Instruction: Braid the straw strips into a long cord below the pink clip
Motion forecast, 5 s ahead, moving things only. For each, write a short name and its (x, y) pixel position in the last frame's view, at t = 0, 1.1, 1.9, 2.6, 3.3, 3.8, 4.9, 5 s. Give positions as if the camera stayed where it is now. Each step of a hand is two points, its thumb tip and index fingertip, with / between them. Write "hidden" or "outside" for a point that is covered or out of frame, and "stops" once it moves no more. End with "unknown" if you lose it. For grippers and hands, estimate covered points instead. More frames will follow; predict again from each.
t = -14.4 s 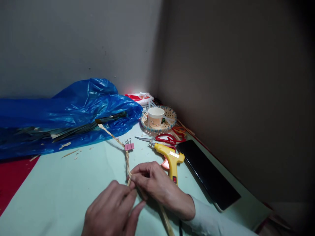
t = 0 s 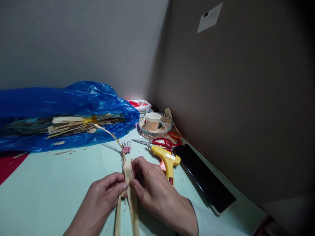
braided straw cord: (124, 159) (123, 160) (121, 162) (122, 163) (122, 166) (124, 163) stops
long flat straw strip: (132, 197) (131, 204) (197, 165) (130, 213) outside (164, 221) hidden hidden
left hand: (135, 188)/(130, 187) (131, 188)/(123, 192) (131, 184)/(122, 196) (131, 181)/(124, 191) (127, 179)/(121, 177) (130, 178)/(126, 181) (134, 179)/(124, 177) (133, 179)/(123, 177)
right hand: (135, 182)/(133, 177) (133, 184)/(135, 177) (260, 107)/(259, 103) outside (152, 164)/(154, 183) (137, 173)/(137, 177) (146, 185)/(139, 185) (144, 184)/(138, 185)

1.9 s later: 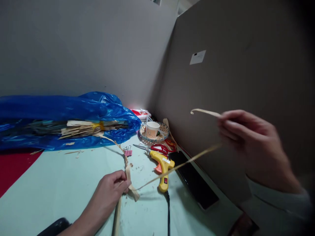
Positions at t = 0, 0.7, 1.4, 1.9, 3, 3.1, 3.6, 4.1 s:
long flat straw strip: (185, 163) (132, 202) (179, 209) (159, 209) hidden hidden hidden hidden
left hand: (133, 180)/(125, 189) (133, 177)/(127, 186) (130, 175)/(124, 175) (133, 175)/(128, 179) (136, 176)/(126, 176) (135, 176)/(125, 176) (133, 177)/(128, 174) (132, 176)/(129, 174)
right hand: (223, 125)/(222, 122) outside (152, 160)/(153, 174) (139, 172)/(138, 175) (145, 183)/(139, 181) (143, 182)/(138, 182) (135, 180)/(135, 185) (139, 175)/(139, 181)

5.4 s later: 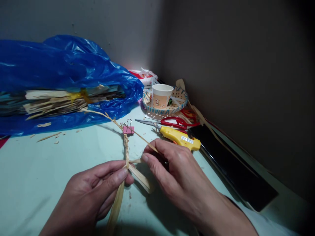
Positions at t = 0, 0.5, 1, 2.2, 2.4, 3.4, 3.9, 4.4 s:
left hand: (137, 173)/(128, 165) (135, 173)/(129, 165) (136, 172)/(128, 165) (137, 169)/(130, 168) (135, 165)/(127, 185) (136, 166)/(132, 171) (135, 169)/(130, 166) (133, 168)/(130, 165)
right hand: (147, 158)/(149, 165) (147, 154)/(157, 171) (141, 186)/(146, 207) (145, 177)/(149, 185) (144, 177)/(147, 187) (146, 203)/(134, 200) (142, 170)/(140, 178) (139, 171)/(140, 173)

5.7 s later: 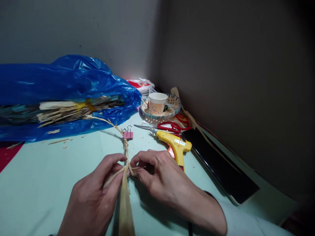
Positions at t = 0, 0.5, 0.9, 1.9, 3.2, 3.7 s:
left hand: (125, 174)/(124, 163) (130, 163)/(126, 169) (127, 166)/(126, 176) (134, 163)/(127, 178) (135, 174)/(131, 188) unknown
right hand: (139, 170)/(130, 172) (135, 170)/(135, 176) (135, 165)/(135, 175) (137, 171)/(139, 182) (135, 170)/(134, 178) (134, 172)/(133, 181)

